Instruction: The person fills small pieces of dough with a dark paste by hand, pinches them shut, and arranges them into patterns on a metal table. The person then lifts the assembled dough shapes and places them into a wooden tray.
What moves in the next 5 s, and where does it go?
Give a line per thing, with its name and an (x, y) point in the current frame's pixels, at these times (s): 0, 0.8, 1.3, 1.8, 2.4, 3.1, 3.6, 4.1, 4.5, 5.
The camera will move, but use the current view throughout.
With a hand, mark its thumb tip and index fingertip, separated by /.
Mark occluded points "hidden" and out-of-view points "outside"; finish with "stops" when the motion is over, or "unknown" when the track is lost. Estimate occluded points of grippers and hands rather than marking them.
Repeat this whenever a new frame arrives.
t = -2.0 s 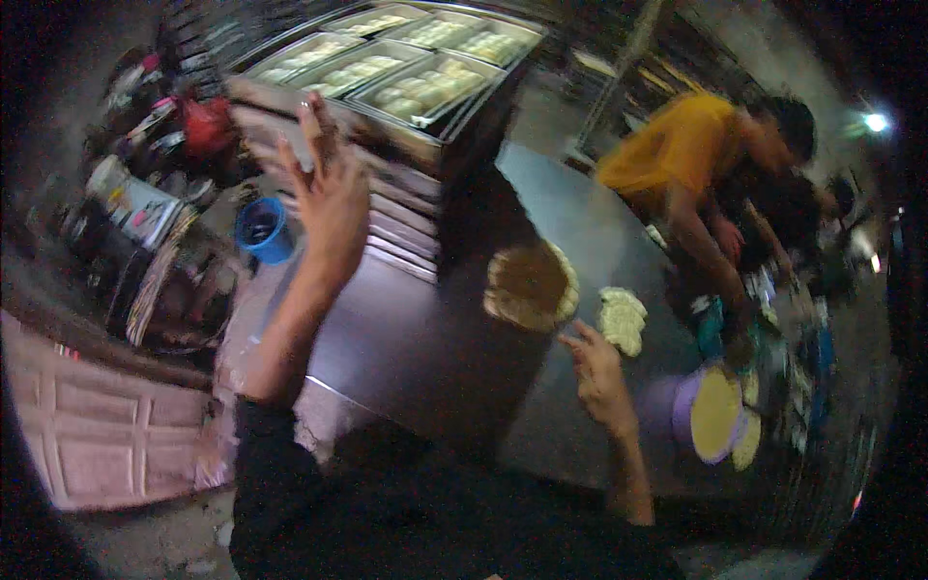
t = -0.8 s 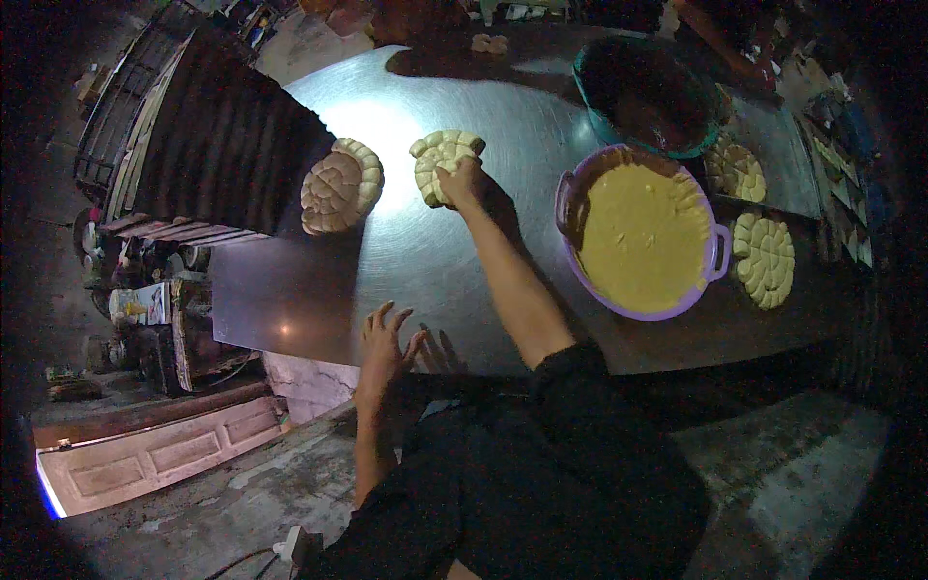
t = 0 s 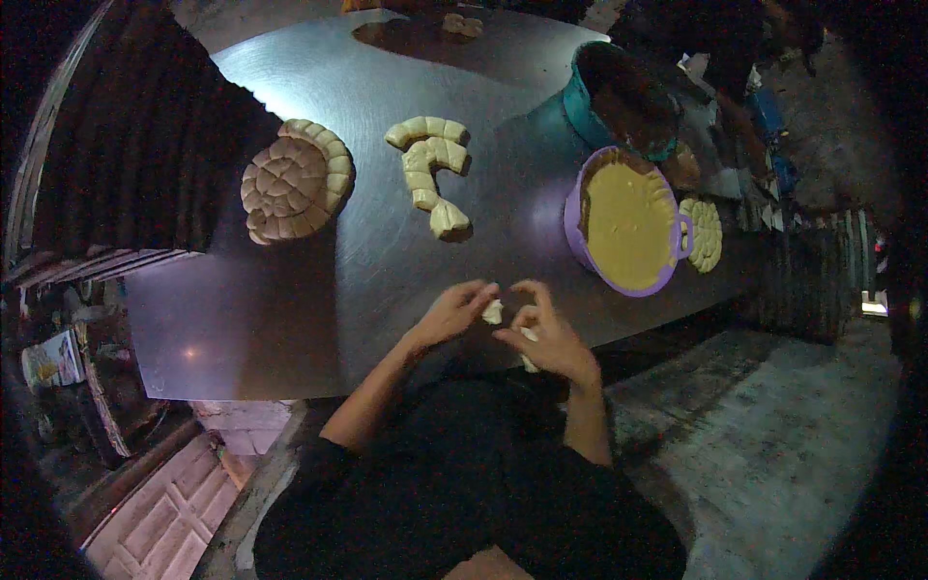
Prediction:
small pale dough piece: hidden (443, 265) (612, 289) (653, 315) (691, 294) (622, 117) (628, 147) (637, 176) (658, 289) (663, 325)
small pale dough piece: (529, 351) (523, 275) stops
small pale dough piece: (493, 310) (388, 282) stops
left hand: (488, 286)/(487, 297) (446, 282)/(440, 267) (628, 318)/(616, 310) (491, 259)/(489, 218) (692, 313)/(686, 290) (586, 195)/(561, 165) (551, 196)/(551, 194) (604, 228)/(603, 215) (646, 293)/(646, 278) (678, 334)/(671, 316)
right hand: (506, 334)/(514, 298) (464, 266)/(464, 248) (635, 336)/(646, 293) (655, 331)/(661, 307) (700, 302)/(701, 277) (628, 130)/(618, 106) (625, 126)/(614, 133) (658, 165)/(638, 147) (696, 317)/(681, 276) (683, 352)/(689, 346)

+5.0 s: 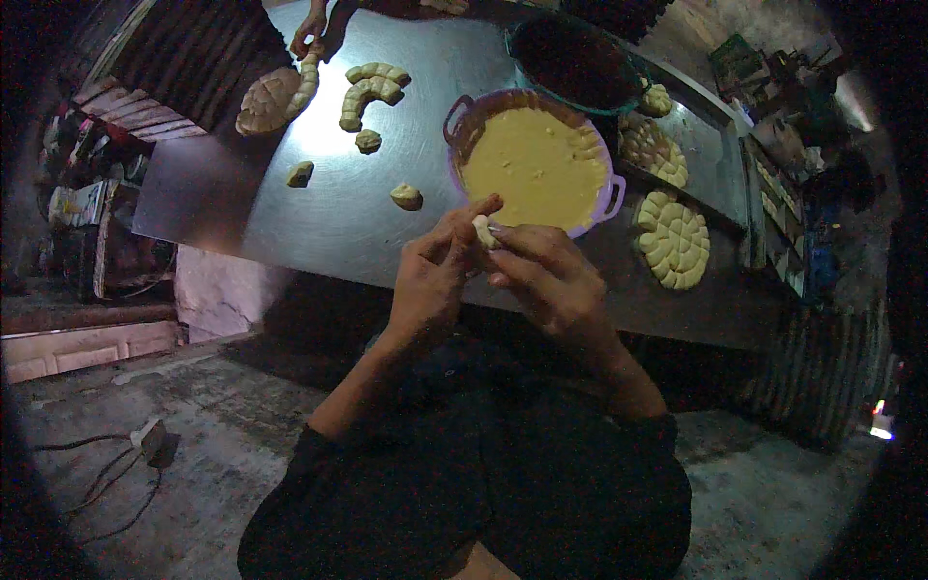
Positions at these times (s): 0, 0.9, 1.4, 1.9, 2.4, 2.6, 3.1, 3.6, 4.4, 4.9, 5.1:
small pale dough piece: (486, 232) (308, 230) (349, 228) (356, 223) stops
small pale dough piece: (406, 196) (406, 196) (406, 196) (403, 193) (453, 195) (467, 153) (496, 76) (547, 75) (499, 150) (497, 286) (484, 291)
left hand: (476, 224)/(497, 219) (303, 209)/(326, 210) (328, 206)/(338, 194) (323, 232)/(326, 226) (411, 200)/(425, 179) (460, 227)/(463, 178) (449, 132)/(424, 94) (428, 110)/(437, 105) (480, 165)/(499, 148) (495, 247)/(508, 249) (485, 265)/(494, 255)
right hand: (508, 276)/(497, 251) (291, 242)/(279, 191) (342, 228)/(356, 215) (410, 198)/(407, 187) (452, 204)/(462, 178) (463, 209)/(474, 172) (500, 72)/(508, 60) (552, 53)/(553, 67) (502, 190)/(508, 146) (511, 313)/(502, 285) (499, 300)/(493, 275)

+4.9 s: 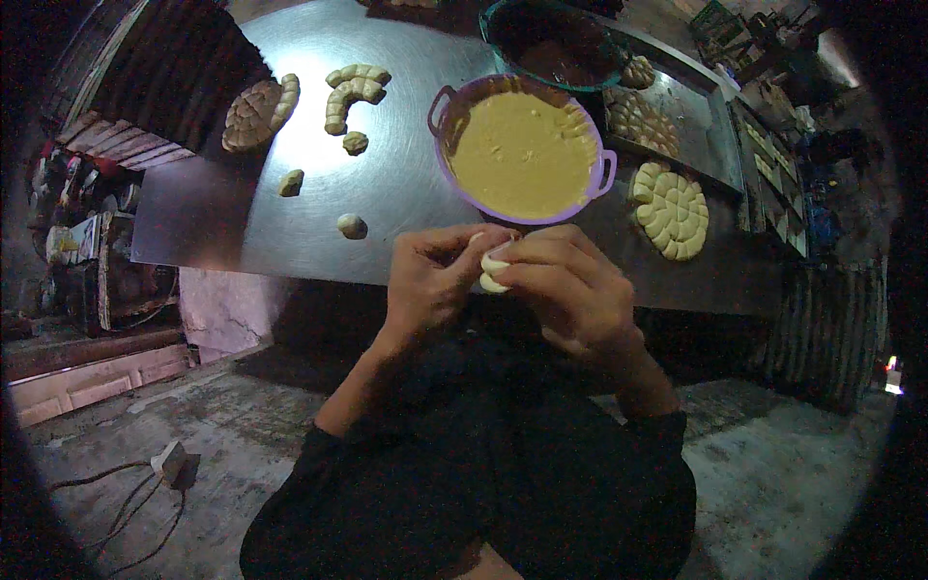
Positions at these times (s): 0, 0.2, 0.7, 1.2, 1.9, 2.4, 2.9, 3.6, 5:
small pale dough piece: (496, 270) (481, 275) (340, 211) (352, 204) stops
small pale dough piece: (355, 142) (355, 142) (355, 142) (355, 142) (325, 185) (478, 197) hidden hidden (477, 243)
left hand: (490, 231)/(504, 232) (481, 250)/(490, 239) (353, 212)/(373, 210) (321, 213)/(326, 203) (311, 223)/(311, 211) (460, 195)/(456, 175) (462, 241)/(492, 160) (419, 89)/(430, 85) (465, 208)/(478, 207)
right hand: (513, 296)/(500, 268) (500, 284)/(491, 258) (356, 242)/(337, 180) (366, 214)/(367, 202) (335, 177)/(342, 161) (492, 211)/(486, 191) (482, 157)/(489, 116) (531, 56)/(535, 66) (488, 263)/(478, 236)

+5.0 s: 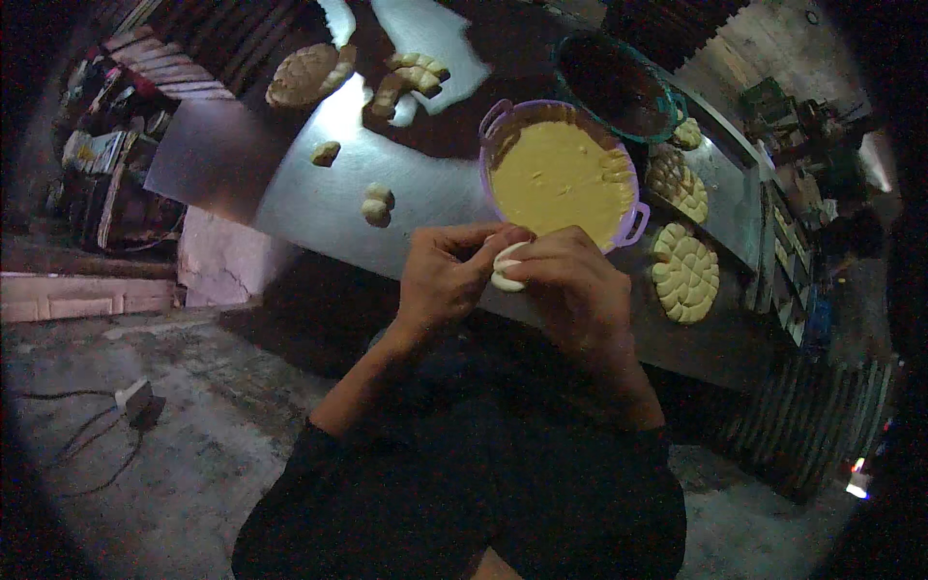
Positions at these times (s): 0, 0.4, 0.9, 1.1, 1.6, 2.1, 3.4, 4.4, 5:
small pale dough piece: (510, 267) (451, 249) (379, 247) (398, 231) (394, 224) stops
small pale dough piece: (325, 152) (325, 152) (325, 152) (325, 152) (325, 152) (325, 177) hidden (517, 90) (534, 264)
left hand: (506, 229)/(516, 231) (454, 235)/(467, 222) (385, 235)/(391, 232) (364, 215)/(369, 208) (325, 212)/(331, 209) (325, 190)/(313, 177) (456, 124)/(470, 122) (501, 101)/(517, 92) (532, 223)/(544, 228)
right hand: (517, 289)/(516, 262) (458, 270)/(461, 221) (377, 257)/(398, 231) (399, 239)/(410, 225) (366, 184)/(360, 169) (334, 175)/(334, 165) (579, 76)/(585, 89) (526, 122)/(526, 74) (549, 285)/(544, 252)

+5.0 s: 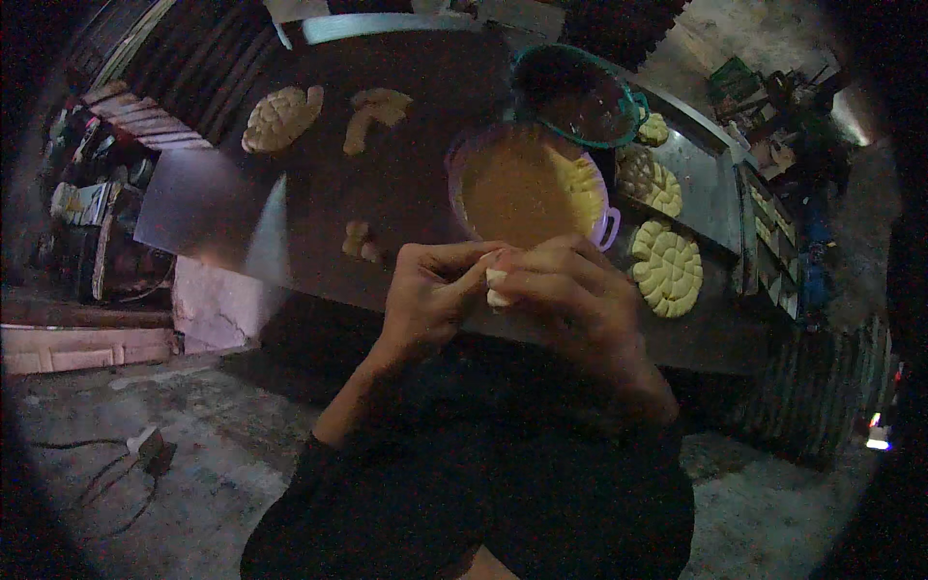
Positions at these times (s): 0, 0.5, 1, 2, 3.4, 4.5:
small pale dough piece: (499, 287) (466, 315) (375, 280) (376, 233) stops
small pale dough piece: hidden hidden hidden (347, 145) (523, 74) (448, 117)
left hand: (493, 249)/(507, 251) (455, 295)/(468, 280) (368, 265)/(373, 265) (289, 244)/(298, 240) (443, 164)/(437, 140) (449, 153)/(466, 145)
right hand: (514, 306)/(502, 277) (462, 345)/(442, 283) (366, 288)/(373, 257) (355, 157)/(348, 151) (527, 91)/(534, 88) (477, 171)/(478, 129)

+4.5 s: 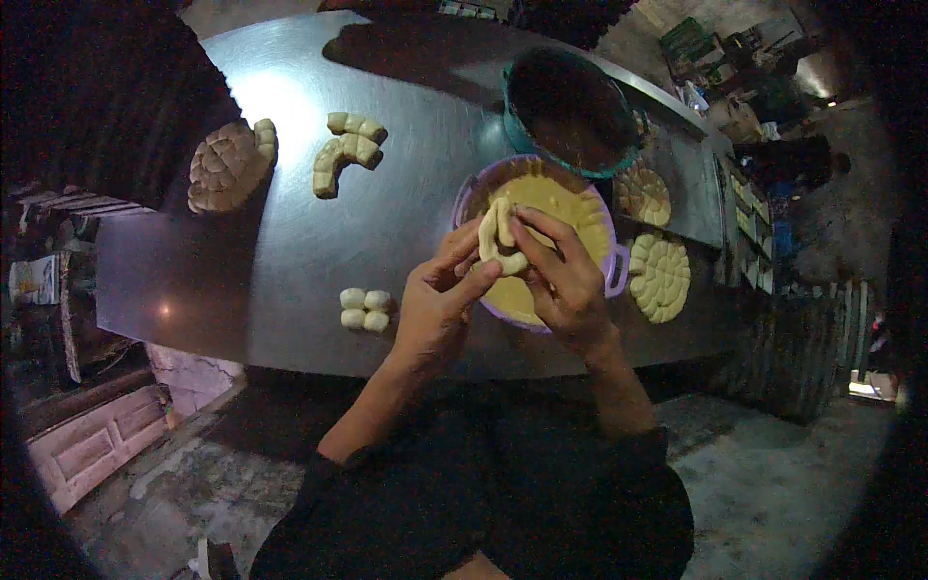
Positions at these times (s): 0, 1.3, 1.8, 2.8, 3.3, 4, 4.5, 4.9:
small pale dough piece: (500, 238) (491, 411) (412, 339) (400, 328) stops
small pale dough piece: (325, 184) (325, 184) (325, 184) (319, 209) (488, 352) (509, 223) (540, 136) (500, 168)
left hand: (486, 257)/(494, 230) (481, 405)/(485, 379) (365, 334)/(365, 320) (301, 355)/(301, 345) (455, 367)/(456, 347) (526, 265)/(472, 190) (441, 187)/(449, 176) (466, 170)/(498, 175)
right hand: (514, 268)/(517, 222) (493, 420)/(484, 375) (422, 344)/(425, 324) (331, 220)/(324, 213) (477, 352)/(480, 321) (535, 214)/(525, 166) (547, 102)/(536, 119) (526, 161)/(524, 135)

